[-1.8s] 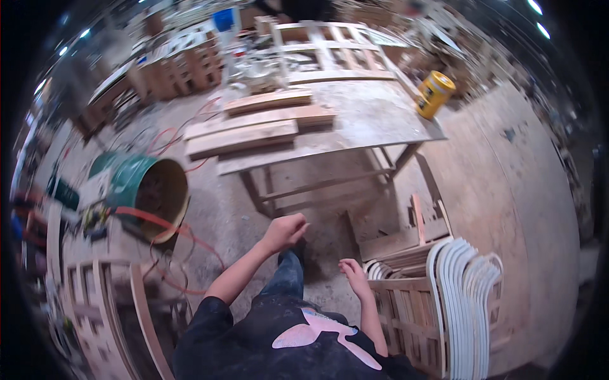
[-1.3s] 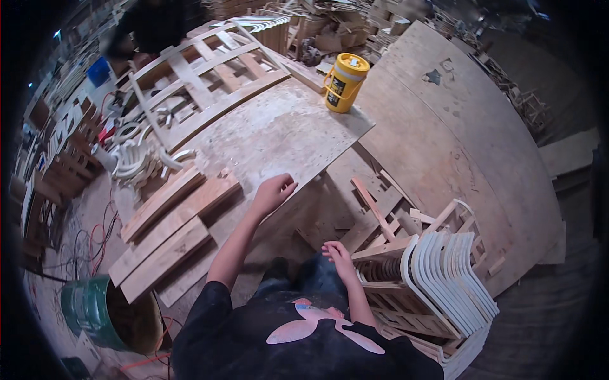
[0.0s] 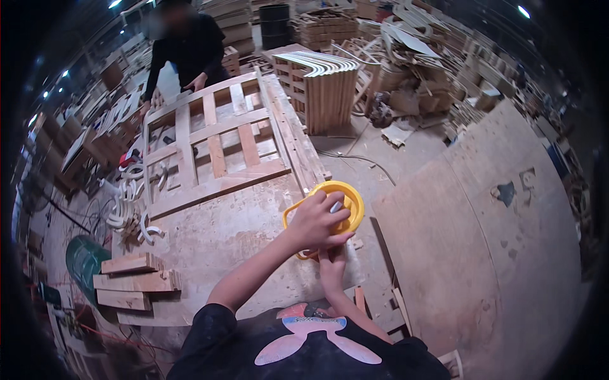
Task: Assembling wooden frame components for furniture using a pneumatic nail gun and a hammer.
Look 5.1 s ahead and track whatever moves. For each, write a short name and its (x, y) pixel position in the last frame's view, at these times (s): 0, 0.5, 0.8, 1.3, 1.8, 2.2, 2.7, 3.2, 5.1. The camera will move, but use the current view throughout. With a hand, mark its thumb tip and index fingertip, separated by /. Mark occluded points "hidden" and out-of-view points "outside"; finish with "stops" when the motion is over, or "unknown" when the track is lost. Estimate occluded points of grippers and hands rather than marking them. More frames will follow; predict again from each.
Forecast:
yellow drink jug: (319, 233) (334, 248) (329, 250) (340, 253) (323, 238) (329, 236) (331, 244) (320, 233) (337, 226)
yellow jug lid with white spout: (336, 208) (337, 226) (330, 225) (337, 227) (341, 217) (337, 215) (339, 218) (339, 213) (265, 248)
left hand: (350, 233)/(344, 215) (339, 254)/(351, 237) (344, 253)/(346, 233) (340, 265)/(359, 244) (359, 245)/(356, 213) (355, 249)/(368, 235) (336, 240)/(347, 216) (375, 246)/(387, 226) (327, 202)/(334, 195)
right hand: (321, 246)/(332, 235) (370, 235)/(366, 241) (362, 246)/(355, 245) (372, 248)/(363, 242) (353, 253)/(354, 243) (363, 249)/(364, 243) (360, 250)/(363, 250) (361, 254)/(363, 245) (373, 283)/(370, 274)

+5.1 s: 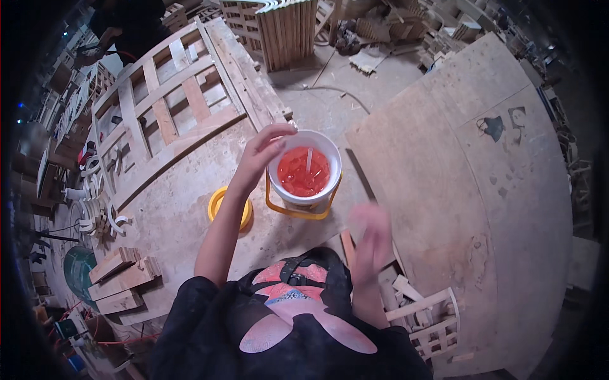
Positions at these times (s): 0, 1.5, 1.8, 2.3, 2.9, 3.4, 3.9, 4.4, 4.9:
yellow drink jug: (304, 173) (238, 298) (216, 309) (221, 324) (248, 328) (270, 326) (275, 326) (278, 330) (268, 331)
left hand: (287, 145)/(296, 134) outside outside outside/(185, 354) outside/(246, 337) (220, 364)/(337, 297) (211, 348)/(304, 290) outside/(271, 306) outside/(242, 322)
right hand: (354, 246)/(350, 234) (382, 364)/(332, 317) (378, 370)/(325, 319) (377, 372)/(327, 322) (388, 368)/(342, 326) (342, 346)/(354, 328) (401, 357)/(349, 323) (340, 342)/(354, 327) (402, 359)/(348, 324)

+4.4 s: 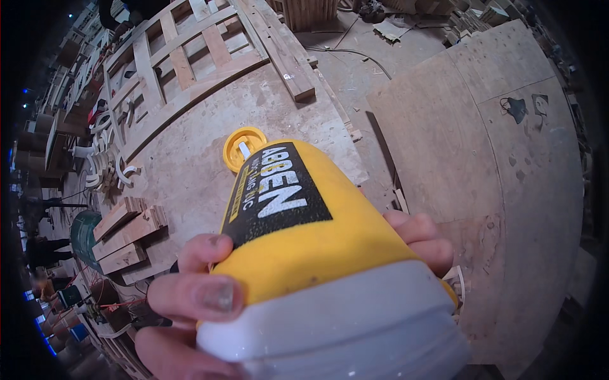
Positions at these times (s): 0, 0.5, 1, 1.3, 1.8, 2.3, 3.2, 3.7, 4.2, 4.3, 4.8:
yellow drink jug: (309, 247) (296, 247) (281, 250) (295, 235) (343, 198) (330, 160) (285, 160) (285, 160) (305, 161) (297, 161) (320, 168)
yellow jug lid with white spout: (245, 149) (245, 149) (245, 149) (245, 149) (245, 149) (245, 149) (267, 125) (348, 163) (345, 153) (339, 152) (336, 154)
left hand: (210, 339)/(292, 236) outside/(253, 255) (225, 360)/(183, 277) (221, 334)/(200, 313) (273, 196)/(297, 140) (288, 127)/(302, 119) (273, 165)/(256, 129) (341, 209)/(364, 175) (349, 202)/(360, 165) (343, 203)/(353, 164) (341, 197)/(346, 163)
right hand: (379, 282)/(392, 267) (452, 308)/(386, 263) (444, 323)/(383, 266) (457, 302)/(393, 269) (412, 196)/(379, 194) (386, 153)/(373, 162) (310, 311)/(299, 304) (412, 194)/(402, 177) (408, 163)/(390, 138) (400, 161)/(385, 135) (387, 181)/(380, 142)

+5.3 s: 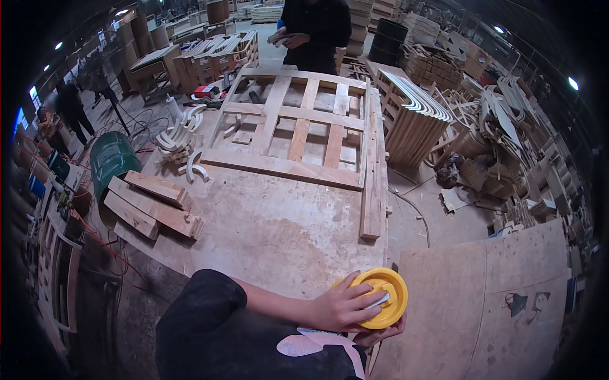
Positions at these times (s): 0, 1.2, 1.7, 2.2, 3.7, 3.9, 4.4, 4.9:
yellow drink jug: (360, 299) (348, 300) (350, 305) (355, 295) (378, 278) (371, 274) (345, 279) hidden
yellow jug lid with white spout: (377, 298) (378, 293) (385, 283) (385, 280) (395, 270) (396, 263) (382, 266) hidden
left hand: (367, 330)/(379, 311) (363, 323)/(369, 310) (382, 311)/(402, 295) (377, 289)/(401, 274) (364, 295)/(370, 284) (264, 294)/(259, 293) (199, 319)/(197, 318) (175, 343)/(178, 346)
right hand: (388, 333)/(404, 310) (402, 301)/(396, 293) (387, 310)/(379, 301) (388, 307)/(382, 301) (395, 284)/(390, 277) (392, 290)/(392, 284) (260, 308)/(261, 300) (162, 302)/(166, 300)

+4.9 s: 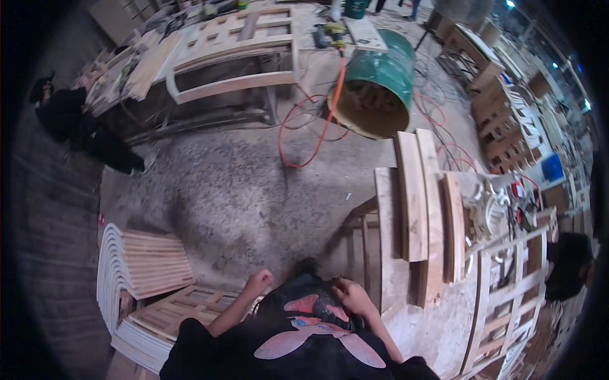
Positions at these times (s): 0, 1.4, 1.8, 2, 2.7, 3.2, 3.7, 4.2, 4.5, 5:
green pneumatic nail gun: (330, 35) (331, 35) (335, 40) (330, 50) (310, 83) (292, 87) (287, 88) (286, 92) (287, 88) (288, 85)
left hand: (274, 280)/(270, 280) (268, 116)/(263, 120) (269, 101)/(267, 104) (285, 78)/(285, 81) (305, 91)/(302, 78) (294, 103)/(287, 90) (287, 100)/(283, 93) unknown
right hand: (336, 288)/(339, 288) (342, 48)/(352, 46) (340, 50)/(353, 51) (334, 59)/(344, 64) (313, 101)/(300, 104) (292, 97)/(283, 103) (286, 111)/(293, 103) (284, 112)/(292, 96) stops

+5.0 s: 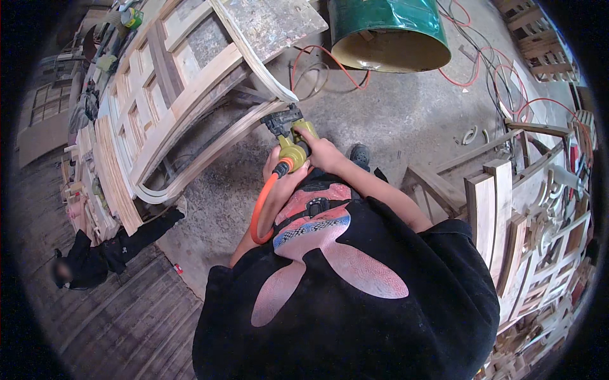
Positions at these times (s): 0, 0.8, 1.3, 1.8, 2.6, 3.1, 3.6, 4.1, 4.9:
green pneumatic nail gun: (289, 136) (288, 138) (287, 138) (289, 142) (279, 183) (193, 230) (180, 219) stops
left hand: (305, 163)/(289, 148) (306, 167)/(289, 149) (305, 167)/(289, 150) (305, 172)/(289, 155) (288, 215)/(279, 199) (203, 250)/(190, 237) (187, 240)/(175, 227) stops
right hand: (305, 163)/(299, 129) (307, 162)/(297, 127) (308, 162)/(296, 127) (308, 168)/(300, 133) (298, 205)/(285, 179) (211, 236)/(198, 227) (198, 223)/(187, 215) (195, 221)/(184, 214) (193, 225)/(181, 217)

